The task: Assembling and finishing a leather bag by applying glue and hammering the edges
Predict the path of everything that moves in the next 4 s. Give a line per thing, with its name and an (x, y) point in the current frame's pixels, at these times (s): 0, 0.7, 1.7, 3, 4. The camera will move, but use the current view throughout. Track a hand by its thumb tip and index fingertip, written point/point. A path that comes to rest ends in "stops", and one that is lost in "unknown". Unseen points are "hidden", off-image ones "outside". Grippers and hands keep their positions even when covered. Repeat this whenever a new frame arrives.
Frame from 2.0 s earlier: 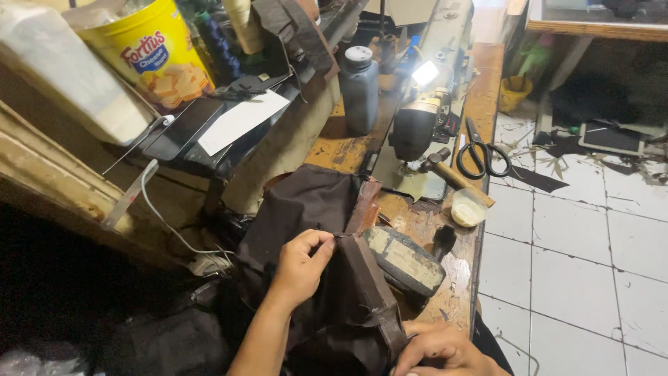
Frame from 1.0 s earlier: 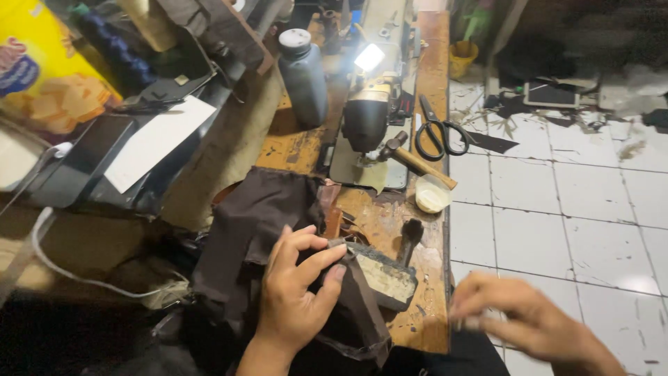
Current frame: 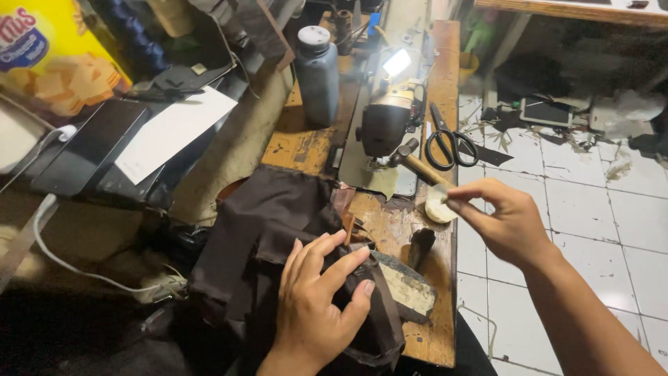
dark brown leather bag with fabric lining: (287, 274) (278, 286) (277, 284) (291, 287) (293, 291)
small glue applicator: (443, 197) (375, 263) (364, 252) (370, 252) (383, 280)
left hand: (365, 285)/(366, 253) (372, 304)/(364, 245) (373, 305)/(361, 243) (376, 303)/(364, 240) (369, 299)/(366, 236)
right hand: (452, 206)/(448, 195) (388, 266)/(381, 261) (370, 252)/(367, 250) (381, 253)/(378, 248) (388, 283)/(386, 280)

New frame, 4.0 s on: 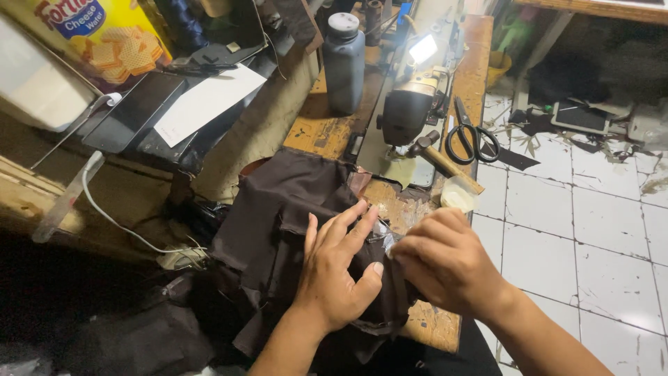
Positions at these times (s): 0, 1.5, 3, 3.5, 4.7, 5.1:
small glue applicator: (390, 251) (448, 217) (406, 213) (405, 235) (397, 215) (394, 255)
left hand: (376, 270)/(378, 211) (384, 260)/(387, 239) (378, 280)/(358, 248) (361, 305)/(360, 307) (376, 283)/(381, 246) (380, 269)/(382, 232)
right hand: (395, 253)/(393, 251) (456, 227)/(456, 212) (411, 214)/(410, 211) (413, 238)/(409, 231) (401, 218)/(401, 215) (400, 256)/(397, 253)

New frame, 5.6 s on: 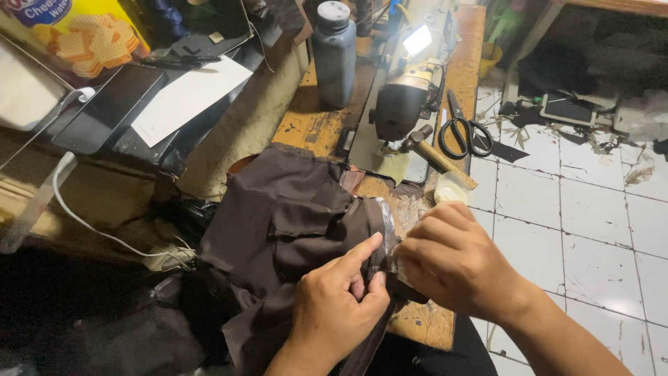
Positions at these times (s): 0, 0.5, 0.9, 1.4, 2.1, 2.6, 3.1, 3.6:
dark brown leather bag with fabric lining: (295, 257) (301, 249) (302, 234) (300, 240) (294, 255) (291, 254) (287, 252) (284, 250)
small glue applicator: (394, 254) (455, 190) (448, 188) (453, 172) (389, 260) (386, 241) (384, 223) (413, 221)
left hand: (377, 277)/(380, 235) (377, 268)/(377, 230) (375, 265)/(376, 227) (373, 265)/(372, 226) (371, 268)/(376, 228) (372, 267)/(375, 228) (369, 271)/(373, 231) (367, 256)/(370, 215)
right hand: (398, 253)/(400, 253) (462, 193)/(458, 188) (450, 192)/(450, 190) (460, 181)/(457, 174) (398, 264)/(395, 253) (392, 242)/(392, 236) (388, 227)/(390, 226) (420, 224)/(414, 220)

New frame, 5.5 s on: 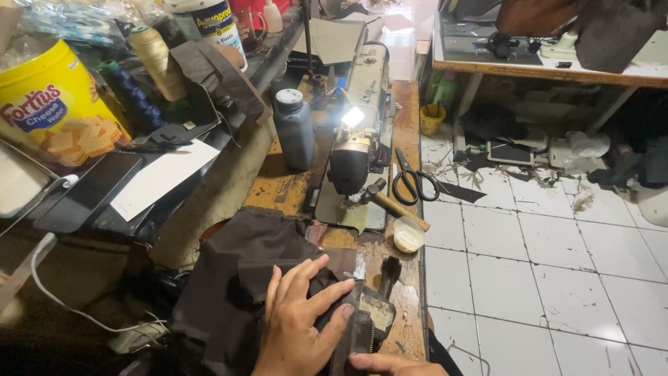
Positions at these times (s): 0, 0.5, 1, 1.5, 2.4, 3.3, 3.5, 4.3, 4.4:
dark brown leather bag with fabric lining: (271, 298) (271, 317) (267, 305) (269, 297) (272, 298) (272, 301) (271, 302) (280, 302) (280, 300)
small glue applicator: hidden (381, 285) (352, 280) (353, 266) (355, 275) (392, 311) (388, 327) outside outside
left hand: (347, 305)/(352, 284) (346, 308)/(350, 282) (345, 307)/(349, 280) (345, 308)/(348, 278) (347, 307)/(349, 278) (341, 298)/(346, 276) (334, 279)/(336, 258) (313, 268)/(299, 239) (320, 317)/(314, 288)

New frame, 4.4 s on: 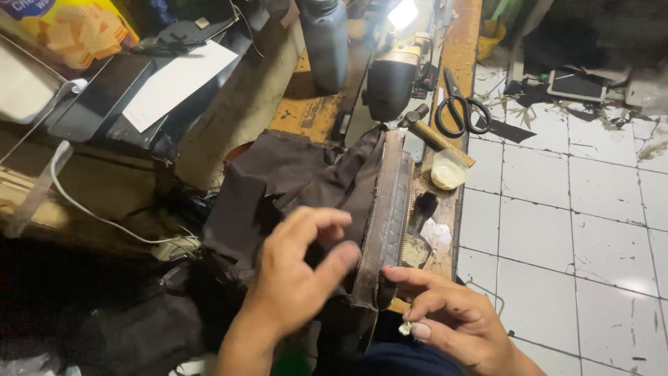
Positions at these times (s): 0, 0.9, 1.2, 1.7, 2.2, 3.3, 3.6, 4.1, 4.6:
dark brown leather bag with fabric lining: (308, 228) (318, 220) (314, 208) (314, 199) (310, 206) (299, 218) stops
small glue applicator: (406, 328) (466, 169) (452, 164) (447, 162) (450, 157) (400, 241) (391, 232) (384, 238) (384, 234)
left hand: (353, 250)/(346, 219) (381, 245)/(390, 234) (378, 243)/(390, 227) (380, 245)/(388, 226) stops
right hand: (419, 328)/(414, 326) (471, 176)/(470, 171) (455, 170)/(452, 164) (452, 169)/(446, 167) (459, 162)/(454, 157) (415, 247)/(407, 241) (403, 242)/(395, 235) (396, 234)/(395, 231) (391, 236)/(392, 236)

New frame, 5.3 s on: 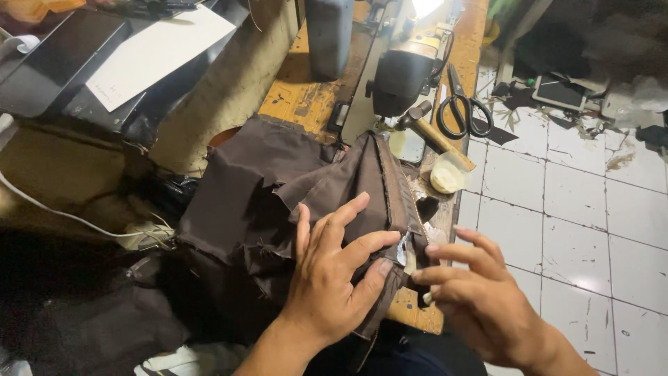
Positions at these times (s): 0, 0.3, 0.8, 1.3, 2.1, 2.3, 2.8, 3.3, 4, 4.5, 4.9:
dark brown leather bag with fabric lining: (300, 228) (305, 230) (306, 227) (306, 227) (304, 227) (304, 227) (307, 232) (313, 236) (350, 229) (342, 242) (330, 241)
small glue applicator: (428, 299) (447, 254) (445, 230) (417, 237) (412, 224) (432, 216) (421, 251) (412, 257) (471, 274) (452, 304) (427, 375)
left hand: (385, 261)/(395, 236) (394, 251)/(401, 227) (396, 257)/(408, 212) (397, 259)/(408, 210) (396, 262)/(406, 209) (395, 266)/(406, 210) (393, 271)/(407, 210) (394, 272)/(410, 210) (395, 270)/(408, 211) (399, 250)/(402, 210) (405, 221)/(395, 212)
right hand: (444, 301)/(436, 300) (463, 257)/(454, 252) (451, 241)/(451, 225) (430, 247)/(422, 239) (421, 227)/(417, 222) (438, 227)/(437, 215) (426, 259)/(426, 253) (423, 261)/(419, 252) (477, 285)/(477, 271) (458, 310)/(457, 303) (434, 375)/(431, 366)

